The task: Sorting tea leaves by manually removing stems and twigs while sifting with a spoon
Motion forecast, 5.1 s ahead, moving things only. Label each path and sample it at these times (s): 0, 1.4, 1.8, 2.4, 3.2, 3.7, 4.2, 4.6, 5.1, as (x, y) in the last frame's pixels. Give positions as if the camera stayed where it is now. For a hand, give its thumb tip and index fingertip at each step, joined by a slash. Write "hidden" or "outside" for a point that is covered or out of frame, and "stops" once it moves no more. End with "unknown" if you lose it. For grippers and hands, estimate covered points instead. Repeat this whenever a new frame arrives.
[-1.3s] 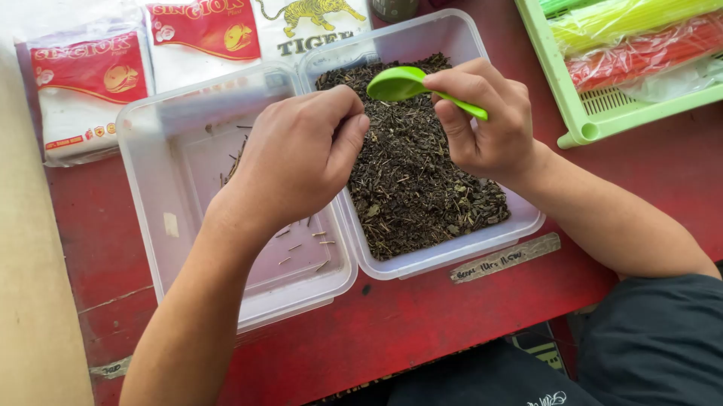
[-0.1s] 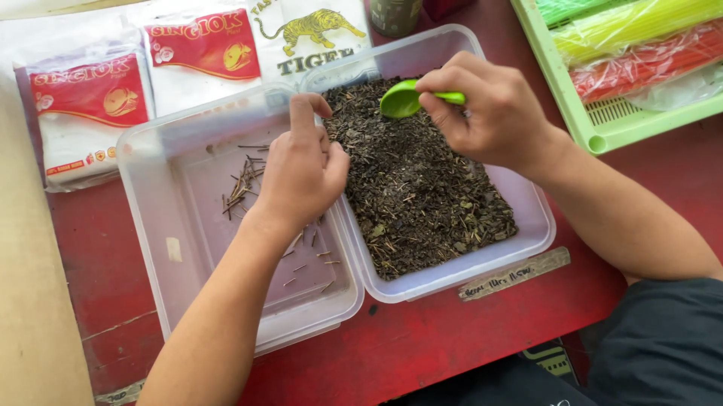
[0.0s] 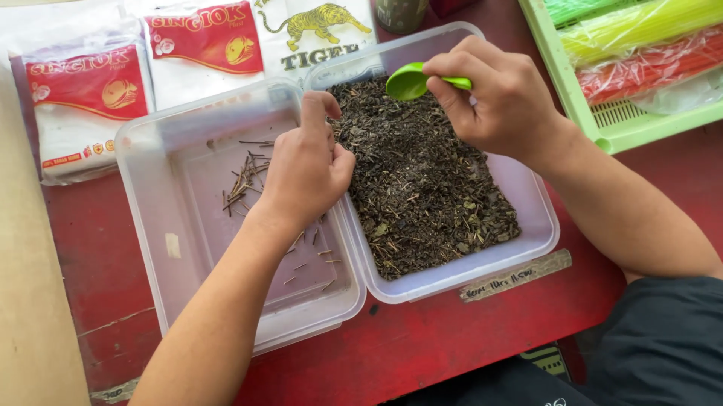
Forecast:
green plastic spoon: (420, 79) (439, 135) (461, 147) (450, 153) (444, 187) (455, 163) (450, 181) (446, 182) (449, 173)
left hand: (331, 153)/(333, 117) (333, 149)/(334, 127) (338, 147)/(337, 129) (342, 147)/(342, 135) (366, 159)/(344, 146) (372, 157)/(345, 150) (410, 198)/(388, 176) (426, 206)/(403, 176) (415, 199)/(403, 176)
right hand: (433, 78)/(428, 69) (459, 134)/(444, 125) (486, 141)/(465, 136) (480, 146)/(456, 142) (453, 187)/(445, 179) (463, 110)/(453, 131) (450, 151)/(457, 161) (440, 144)/(443, 151) (450, 131)/(449, 144)

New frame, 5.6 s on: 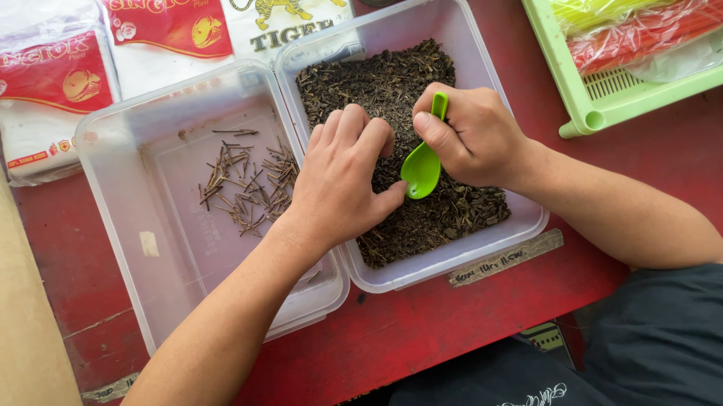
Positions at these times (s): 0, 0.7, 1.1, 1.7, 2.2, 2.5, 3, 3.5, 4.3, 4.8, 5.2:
green plastic spoon: (426, 160) (423, 158) (430, 145) (429, 111) (420, 116) (420, 120) (400, 122) (398, 113) (367, 107) (387, 104) (419, 60)
left hand: (401, 187)/(381, 156) (391, 182)/(379, 158) (396, 169)/(389, 154) (373, 131)/(364, 136) (342, 116)/(324, 140) (281, 157)/(262, 184) (292, 171)/(273, 186) (313, 155)/(311, 127) (320, 145)/(322, 138) (315, 147)/(323, 127) (309, 152)/(317, 90)
right hand: (421, 116)/(423, 125) (419, 117)/(422, 123) (440, 101)/(434, 116) (455, 112)/(446, 102) (442, 126)/(436, 115) (442, 121)/(435, 111) (450, 147)/(408, 118) (417, 118)/(401, 109) (395, 128)/(374, 113) (399, 131)/(384, 112) (427, 74)/(423, 62)

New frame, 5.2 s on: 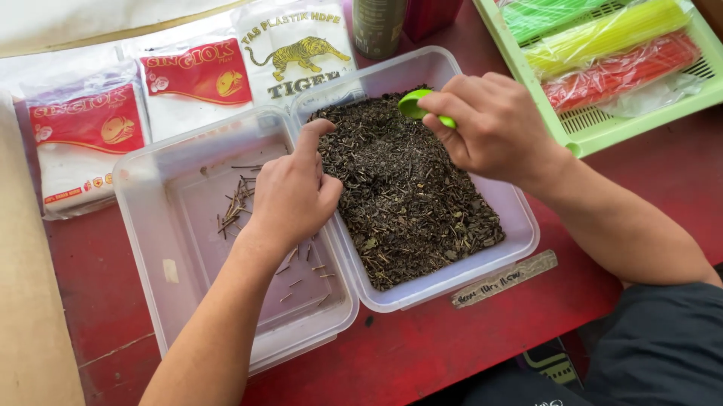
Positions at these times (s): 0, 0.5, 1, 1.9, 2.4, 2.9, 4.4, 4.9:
green plastic spoon: (418, 104) (445, 173) (427, 111) (399, 133) (446, 121) (461, 150) (396, 132) (397, 131)
left hand: (322, 183)/(329, 130) (326, 178)/(327, 173) (327, 180)/(329, 170) (325, 178)/(324, 160) (326, 179)/(328, 162) (325, 180)/(329, 165) (347, 172)/(354, 160) (353, 181)/(355, 177)
right hand: (425, 115)/(421, 106) (415, 134)/(449, 146) (415, 108)/(431, 107) (392, 110)/(402, 113) (442, 98)/(459, 101) (454, 107)/(473, 111) (401, 104)/(402, 118) (410, 132)/(408, 127)

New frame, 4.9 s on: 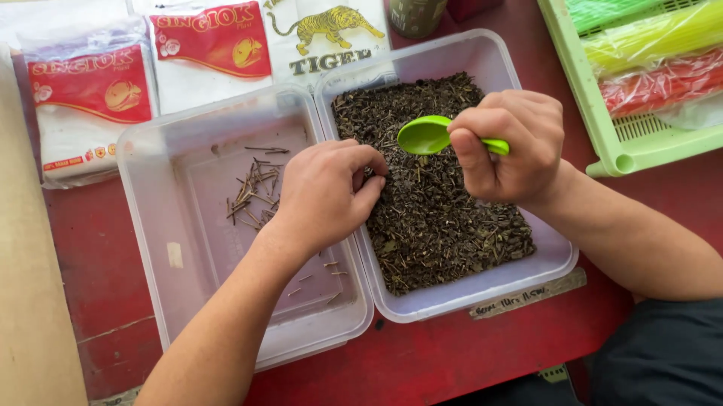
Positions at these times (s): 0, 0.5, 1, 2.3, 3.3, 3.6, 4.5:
left hand: (377, 181)/(380, 176) (380, 182)/(382, 180) (378, 170)/(382, 166) (374, 166)/(381, 151) (372, 174)/(380, 156) (370, 178)/(379, 153) (325, 118)/(315, 141)
right hand: (455, 136)/(450, 129) (456, 126)/(450, 124) (454, 124)/(452, 122) (450, 149)/(436, 134) (452, 151)/(437, 138) (453, 153)/(437, 137) (464, 130)/(453, 122)

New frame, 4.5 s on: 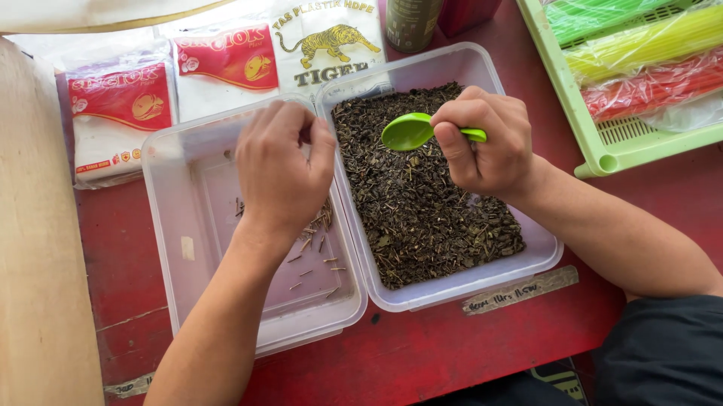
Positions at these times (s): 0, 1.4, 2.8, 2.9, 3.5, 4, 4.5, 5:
green plastic spoon: (421, 129) (422, 104) (356, 101) (365, 94) (420, 118) (387, 90) (391, 104) (409, 121)
left hand: (321, 119)/(313, 140) (341, 170)/(344, 152) (343, 160)/(333, 145) (343, 160)/(333, 146) (341, 160)/(332, 149) (344, 160)/(335, 147) stops
right hand: (442, 126)/(434, 121) (436, 93)/(436, 92) (378, 115)/(367, 105) (384, 102)/(373, 94) (453, 146)/(436, 122) (411, 118)/(399, 101) (410, 108)/(399, 107) (431, 112)/(417, 117)

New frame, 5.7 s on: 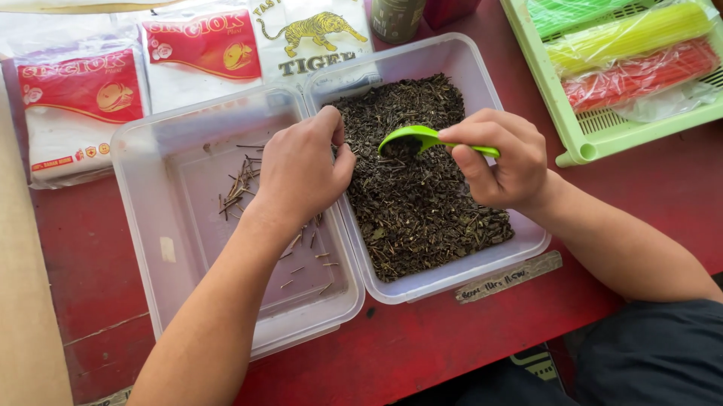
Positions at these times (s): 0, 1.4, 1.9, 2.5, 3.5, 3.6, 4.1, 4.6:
green plastic spoon: (426, 136) (430, 155) (432, 150) (430, 153) (435, 145) (434, 147) (438, 142) (454, 132)
left hand: (343, 151)/(334, 143) (375, 172)/(344, 157) (377, 175)/(345, 157) (381, 173)/(349, 155) (391, 176)/(398, 163) (391, 176)/(396, 171) (393, 174)/(397, 168) (394, 140)/(395, 141)
right hand: (452, 145)/(438, 134) (464, 189)/(445, 165) (462, 173)/(446, 153) (465, 165)/(451, 153) (463, 147)/(455, 139) (463, 147)/(454, 138) (468, 147)/(458, 138) (499, 145)/(488, 133)

